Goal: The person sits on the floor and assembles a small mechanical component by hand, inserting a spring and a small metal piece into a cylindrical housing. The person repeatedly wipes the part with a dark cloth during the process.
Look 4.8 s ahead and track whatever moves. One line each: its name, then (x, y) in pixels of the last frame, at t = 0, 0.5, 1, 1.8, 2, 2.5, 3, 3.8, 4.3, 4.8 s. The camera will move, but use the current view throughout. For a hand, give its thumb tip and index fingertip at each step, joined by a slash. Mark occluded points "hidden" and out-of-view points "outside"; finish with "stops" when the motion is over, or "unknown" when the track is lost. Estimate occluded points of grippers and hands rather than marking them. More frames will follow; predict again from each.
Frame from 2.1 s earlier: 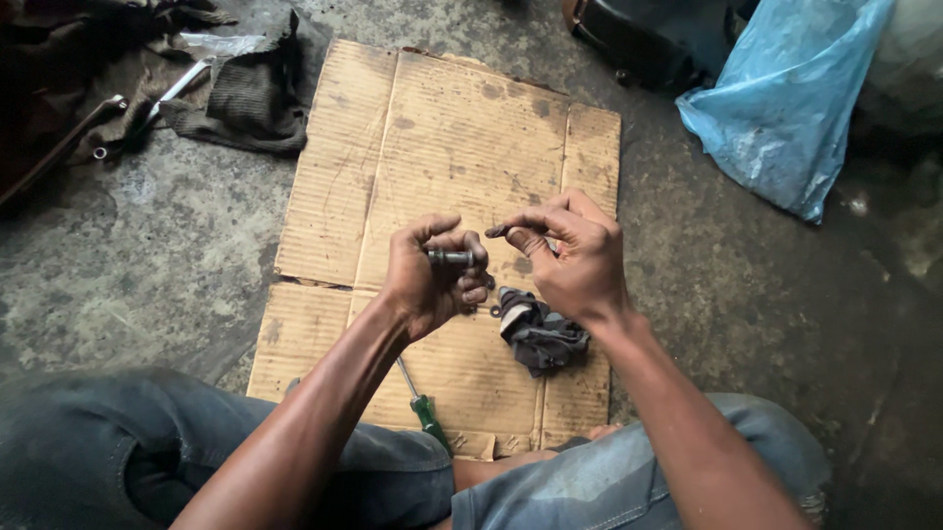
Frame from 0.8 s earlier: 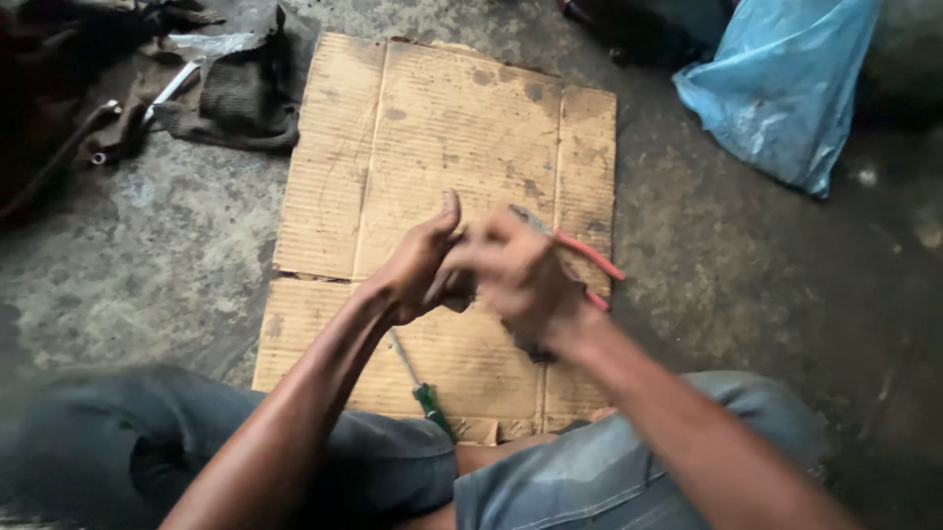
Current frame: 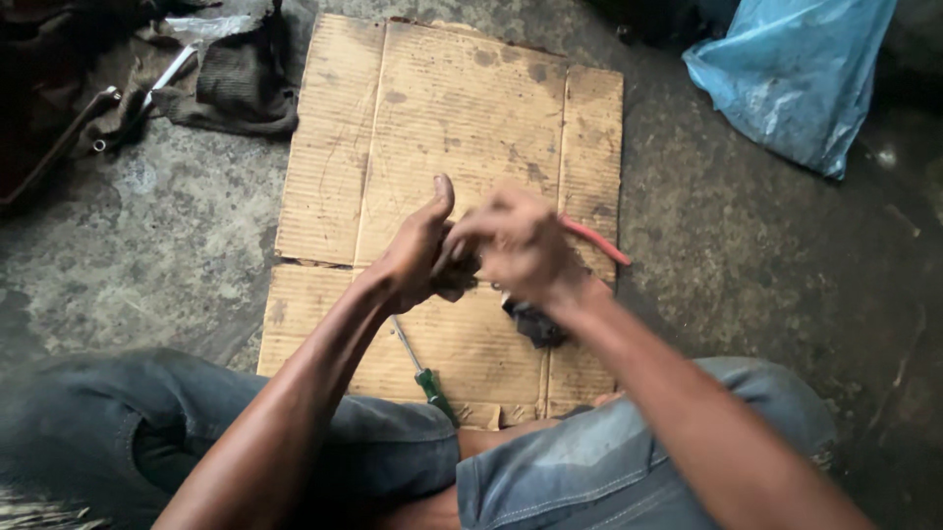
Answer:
small metal piston: hidden (442, 239) (455, 210) (445, 221) (454, 228) (463, 211) (473, 214) hidden hidden hidden
dark folded sandpaper strip: (456, 248) (502, 191) (497, 187) (505, 199) (489, 214) (507, 210) (498, 188) (481, 193) (470, 196) (468, 202)
left hand: (438, 170)/(455, 249) (404, 159)/(464, 255) (442, 182)/(477, 200) (444, 201)/(453, 212) (453, 212)/(464, 221) (467, 215)/(482, 213) (471, 209)/(496, 219) (470, 223)/(481, 217) (473, 226)/(484, 216) (467, 221)/(482, 201)
right hand: (478, 235)/(453, 237) (525, 180)/(515, 179) (516, 189)/(514, 177) (509, 190)/(513, 187) (494, 198)/(499, 205) (502, 194)/(495, 177) (505, 196)/(496, 182) (470, 217)/(456, 197) (458, 230)/(440, 201) (448, 236)/(437, 209)

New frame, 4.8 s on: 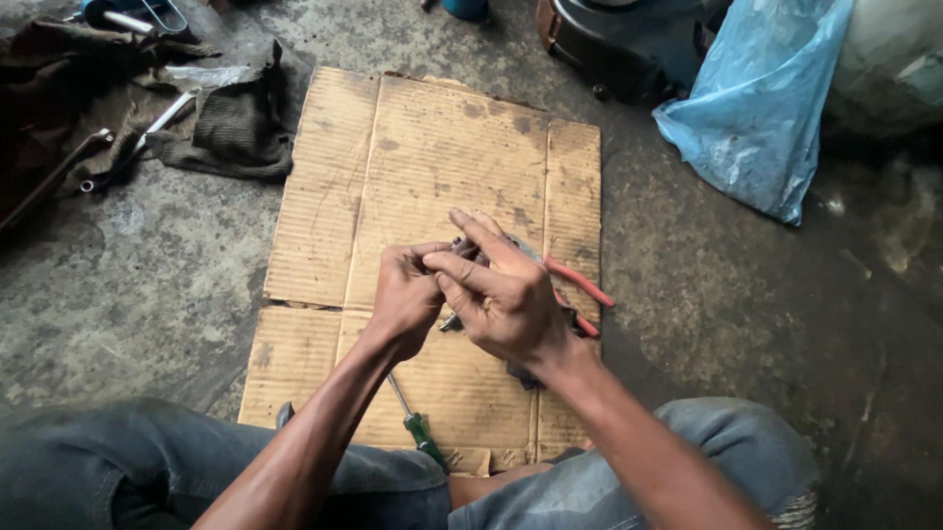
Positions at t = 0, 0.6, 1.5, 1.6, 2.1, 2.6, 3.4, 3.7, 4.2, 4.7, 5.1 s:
dark folded sandpaper strip: (464, 249) (468, 244) (474, 236) (477, 235) hidden hidden (507, 230) (497, 234) (482, 242) (497, 236) (508, 232)
left hand: (463, 263)/(477, 244) (476, 272)/(490, 265) (479, 262)/(481, 269) (478, 260)/(480, 269) (488, 272)/(488, 279) (484, 268)/(482, 273) (489, 268)/(494, 272) (491, 273)/(491, 274) (488, 268)/(488, 274) (491, 274)/(490, 281) (483, 262)/(492, 266)
right hand: (445, 281)/(435, 255) (461, 273)/(445, 251) (484, 245)/(474, 226) (487, 247)/(478, 227) (493, 239)/(467, 237) (496, 234)/(475, 222) (513, 223)/(505, 212) (479, 243)/(469, 237) (493, 237)/(486, 224) (486, 249)/(481, 236) (516, 229)/(509, 219)

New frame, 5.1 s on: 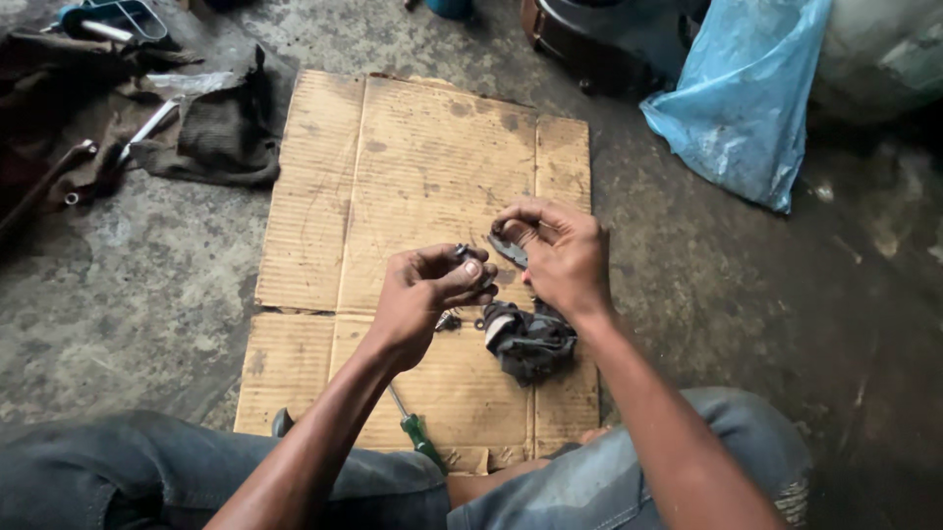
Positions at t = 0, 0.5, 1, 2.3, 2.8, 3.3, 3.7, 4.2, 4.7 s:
dark folded sandpaper strip: (500, 231) hidden hidden (481, 247) (505, 238) hidden hidden hidden hidden
left hand: (475, 261)/(484, 265) (473, 280)/(483, 272) (488, 273)/(486, 281) (483, 281)/(491, 275) (475, 275)/(490, 265) (457, 288)/(466, 261) (469, 275)/(463, 261) (472, 279)/(462, 269) (476, 281)/(468, 261)
right hand: (508, 227)/(501, 217) (477, 258)/(463, 245) (485, 243)/(472, 239) (504, 239)/(481, 228) (519, 225)/(509, 223) (472, 263)/(457, 255) (489, 245)/(472, 233) (486, 238)/(468, 230) (485, 263)/(460, 252)

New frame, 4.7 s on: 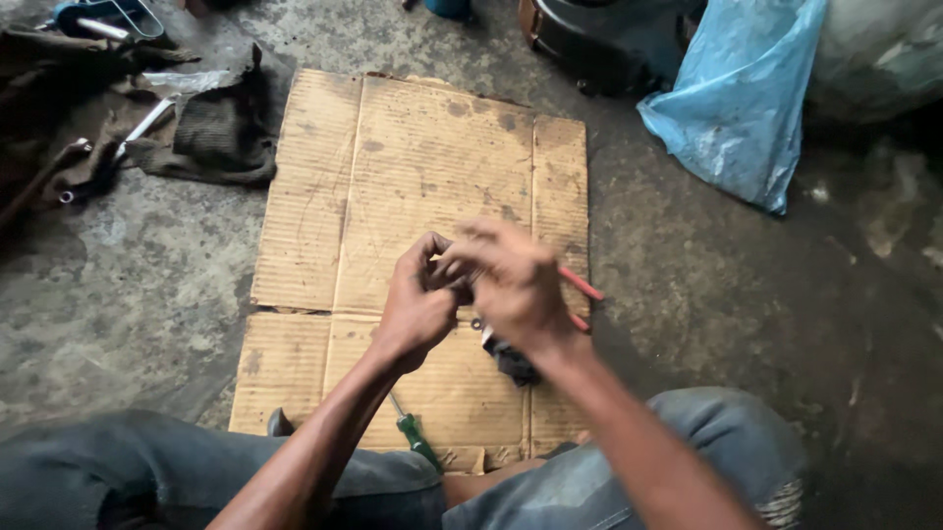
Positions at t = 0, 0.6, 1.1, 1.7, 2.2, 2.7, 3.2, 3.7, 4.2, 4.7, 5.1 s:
left hand: (471, 281)/(463, 261) (460, 266)/(458, 246) (453, 262)/(459, 237) (464, 268)/(456, 247) (467, 267)/(453, 253) (473, 271)/(463, 259) (475, 270)/(466, 257) (472, 268)/(461, 253) (462, 262)/(458, 242) (462, 259)/(454, 251) (459, 269)/(456, 254)
right hand: (480, 262)/(455, 251) (499, 238)/(495, 227) (496, 228)/(491, 217) (465, 257)/(444, 251) (471, 248)/(457, 238) (487, 236)/(469, 228) (495, 237)/(478, 227) (510, 231)/(499, 226) (475, 244)/(466, 232) stops

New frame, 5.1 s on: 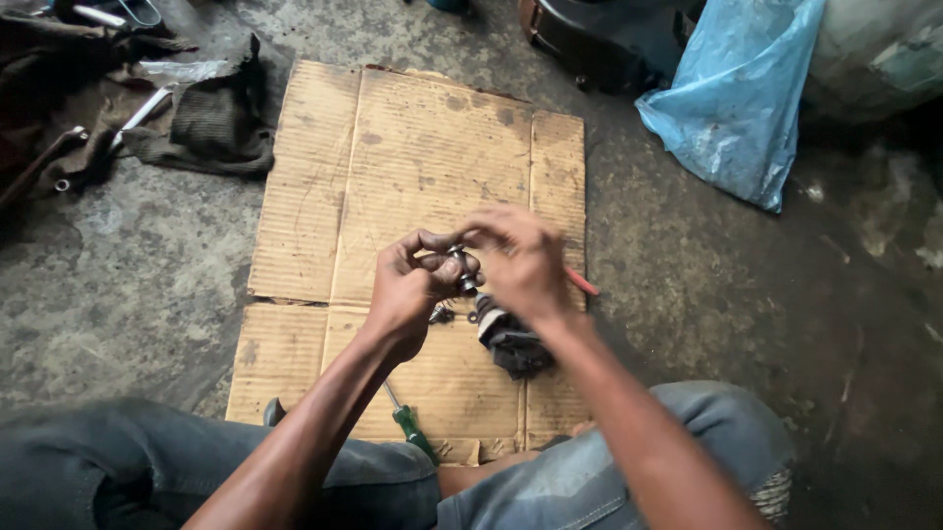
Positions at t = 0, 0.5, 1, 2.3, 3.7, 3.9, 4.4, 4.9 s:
small metal piston: (463, 269) (441, 259) (449, 268) (440, 248) (441, 245) (443, 242) (440, 246) (443, 252)
dark folded sandpaper strip: hidden (486, 235) (496, 253) hidden (492, 258) (477, 263) (469, 244) (472, 242)
left hand: (456, 261)/(454, 246) (432, 248)/(445, 236) (457, 275)/(467, 258) (428, 218)/(447, 233) (435, 221)/(453, 227) (433, 219)/(449, 224) (428, 222)/(449, 231) (427, 218)/(455, 223)
right hand: (471, 233)/(464, 223) (487, 224)/(494, 224) (488, 234)/(487, 229) (450, 279)/(447, 254) (496, 225)/(482, 240) (487, 234)/(473, 239) (469, 258)/(453, 256) (473, 260)/(459, 252)

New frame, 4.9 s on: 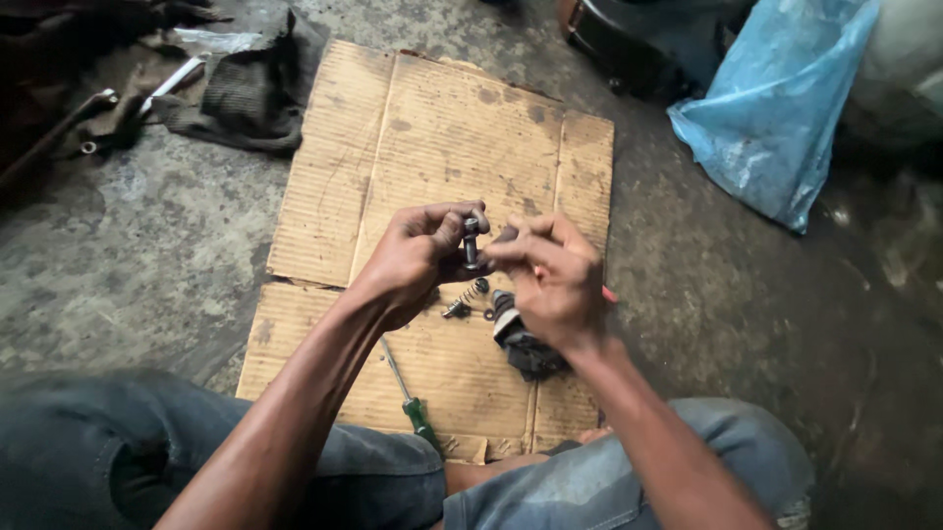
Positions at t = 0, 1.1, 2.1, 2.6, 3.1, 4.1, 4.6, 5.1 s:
left hand: (458, 211)/(484, 217) (469, 232)/(475, 218) (464, 241)/(480, 224) (454, 219)/(490, 228) (455, 222)/(488, 222) (472, 232)/(502, 217) (462, 222)/(494, 219) (467, 223)/(493, 232)
right hand: (503, 257)/(490, 248) (499, 272)/(461, 264) (480, 268)/(466, 256) (529, 227)/(522, 219) (508, 253)/(475, 246) (508, 259)/(471, 255) (501, 255)/(468, 261) (489, 262)/(476, 251)

